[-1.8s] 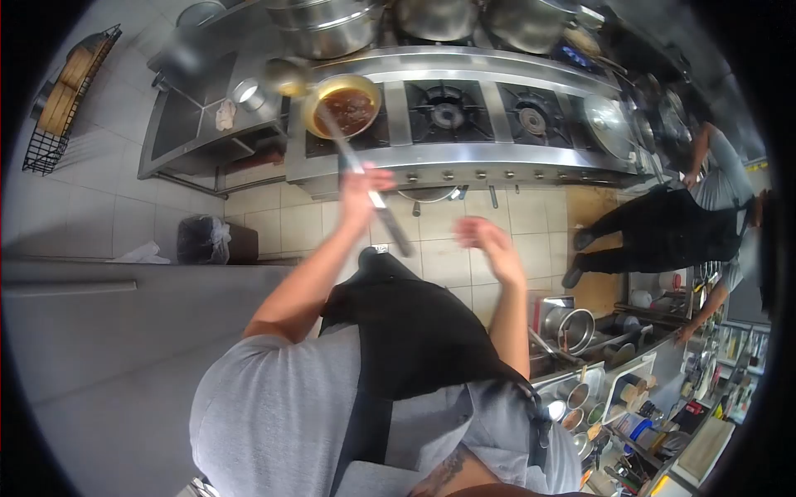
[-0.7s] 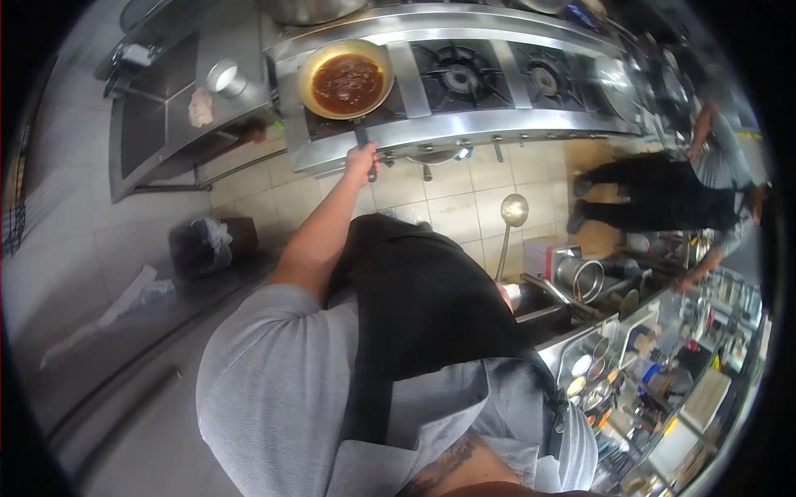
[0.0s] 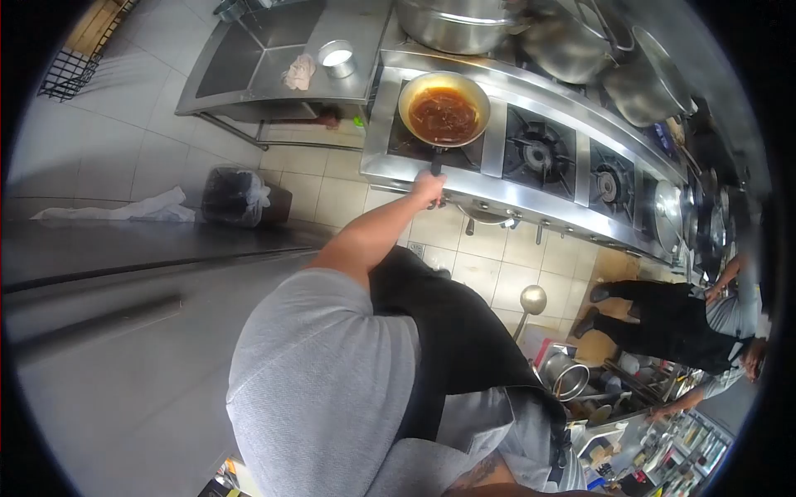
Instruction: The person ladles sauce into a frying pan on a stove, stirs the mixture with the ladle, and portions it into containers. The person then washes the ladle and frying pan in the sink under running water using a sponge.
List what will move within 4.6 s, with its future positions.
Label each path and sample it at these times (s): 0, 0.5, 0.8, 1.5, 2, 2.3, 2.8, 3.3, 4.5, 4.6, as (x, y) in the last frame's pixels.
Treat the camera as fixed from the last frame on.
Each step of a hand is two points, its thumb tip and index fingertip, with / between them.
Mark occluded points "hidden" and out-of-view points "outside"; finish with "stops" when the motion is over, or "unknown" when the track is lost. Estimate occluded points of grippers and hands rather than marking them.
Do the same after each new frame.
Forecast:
long metal ladle: (524, 321) (523, 311) (512, 306) (509, 303) (512, 300) (509, 302) (512, 304) (512, 317) stops
right hand: (497, 333)/(495, 343) (488, 329)/(485, 340) (485, 331)/(480, 341) (478, 328)/(472, 339) (481, 333)/(471, 341) (480, 334)/(463, 333) (479, 339)/(462, 340) (479, 345)/(471, 355) stops

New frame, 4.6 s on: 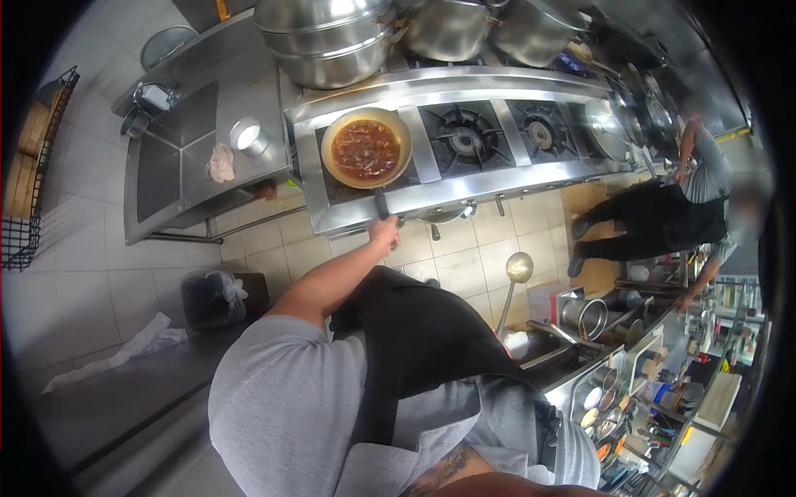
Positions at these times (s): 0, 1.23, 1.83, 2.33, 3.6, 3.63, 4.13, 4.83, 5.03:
long metal ladle: (510, 294) (449, 190) (464, 196) (462, 195) (447, 185) (447, 184) (450, 187) (449, 186) (444, 183)
right hand: (492, 332)/(490, 344) (462, 252)/(461, 269) (469, 256)/(469, 271) (465, 257)/(468, 271) (455, 249)/(460, 263) stops

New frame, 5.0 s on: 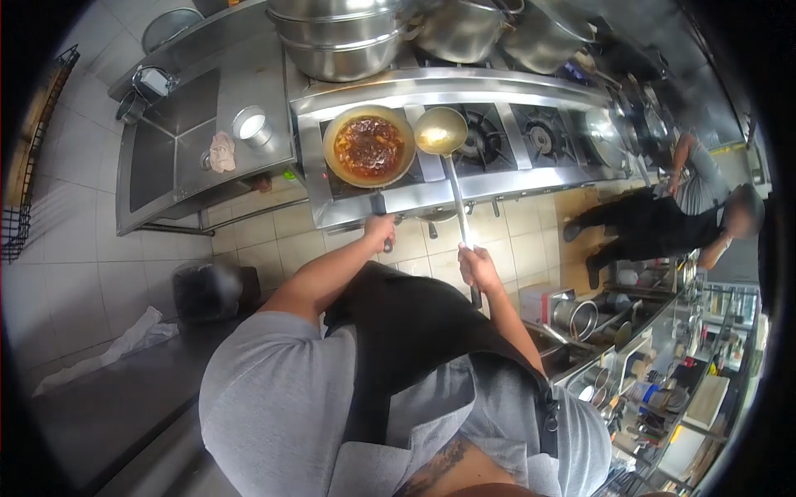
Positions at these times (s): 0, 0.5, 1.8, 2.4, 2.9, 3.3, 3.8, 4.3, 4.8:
long metal ladle: (454, 184) (434, 164) (409, 161) (410, 125) (410, 172) (417, 149) (401, 137) (424, 164) (428, 157)
right hand: (463, 245)/(464, 260) (448, 222)/(452, 233) (460, 180)/(449, 167) (451, 146)/(445, 133) (436, 215)/(430, 220) (447, 194)/(447, 184) (430, 177)/(431, 166) (467, 192)/(461, 176) (476, 170)/(469, 164)

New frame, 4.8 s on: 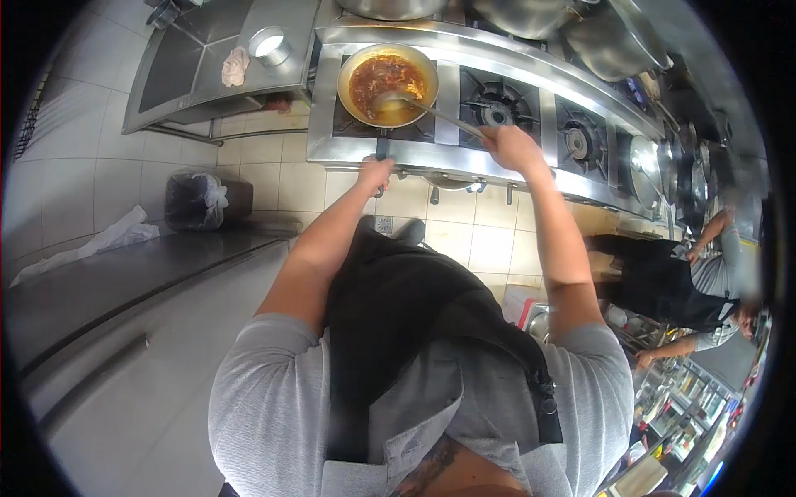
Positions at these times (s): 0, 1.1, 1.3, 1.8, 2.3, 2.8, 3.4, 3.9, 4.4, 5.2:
golden frying pan with black handle: (388, 87) (386, 94) (407, 116) (499, 289) (512, 391) (512, 414) (507, 422) (489, 465) (488, 472) (489, 462)
long metal ladle: (437, 114) (411, 136) (448, 166) (521, 344) (476, 446) (498, 457) (468, 465) outside outside outside
left hand: (393, 163)/(388, 171) (383, 171)/(377, 177) (390, 201)/(381, 206) (437, 343)/(427, 344) (446, 411)/(437, 411) (444, 423)/(436, 421) (438, 433)/(432, 431) (430, 471)/(423, 470) (433, 477)/(427, 475) (434, 465)/(428, 463)
right hand: (487, 144)/(482, 135) (407, 194)/(410, 203) (441, 244)/(443, 249) (487, 382)/(488, 383) (454, 463)/(442, 456) (446, 477)/(449, 471) (440, 483)/(433, 475) outside outside outside

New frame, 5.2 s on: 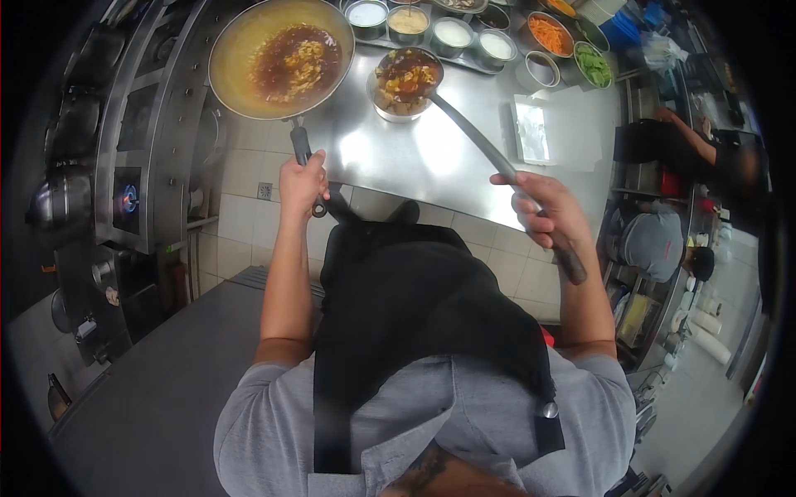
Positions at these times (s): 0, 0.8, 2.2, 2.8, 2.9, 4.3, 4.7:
golden frying pan with black handle: (282, 61) (295, 62) (324, 55) (312, 57) (310, 58) (317, 60) (333, 50)
long metal ladle: (461, 122) (452, 124) (362, 122) (453, 106) (457, 106) (450, 83) (428, 113)
left hand: (323, 153)/(319, 165) (323, 165)/(317, 178) (341, 170)/(332, 179) (347, 164)/(343, 174) (346, 163)/(342, 174) (357, 164)/(352, 177) (374, 154)/(366, 166)
right hand: (523, 176)/(500, 184) (471, 214)/(469, 202) (441, 163)/(413, 182) (545, 155)/(513, 170) (550, 159)/(518, 173) (500, 171)/(495, 170) (470, 166)/(465, 175)

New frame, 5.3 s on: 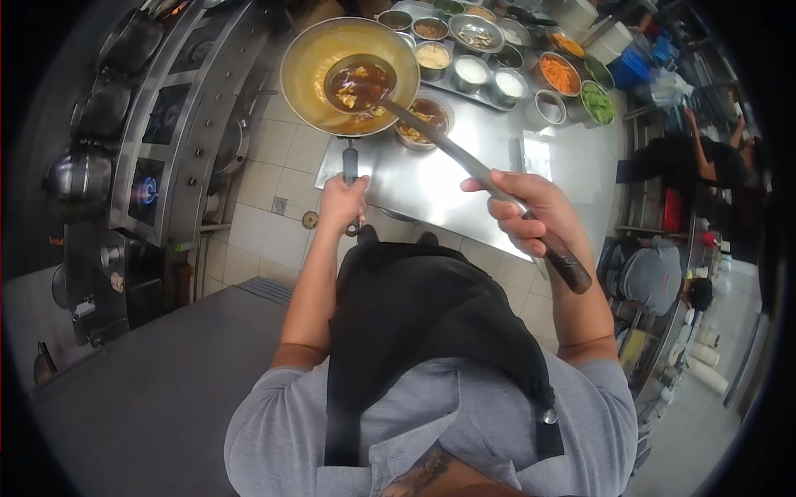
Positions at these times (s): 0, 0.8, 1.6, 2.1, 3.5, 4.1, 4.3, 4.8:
golden frying pan with black handle: (350, 80) (331, 80) (374, 80) (389, 77) (403, 64) (393, 66) (394, 63) (402, 71)
long metal ladle: (424, 130) (475, 155) (440, 106) (462, 155) (485, 156) (470, 122) (443, 84) (477, 132)
left hand: (368, 180)/(363, 190) (352, 179)/(344, 191) (382, 186)/(376, 197) (384, 186)/(375, 193) (370, 176)/(357, 177) (375, 178)/(362, 180) (382, 179)/(370, 184) (370, 178)/(357, 179)
right hand: (502, 174)/(473, 190) (502, 221)/(497, 213) (485, 187)/(486, 164) (512, 218)/(511, 193) (532, 233)/(533, 207) (515, 210)/(519, 183) (486, 169)/(490, 141) (528, 210)/(527, 182)

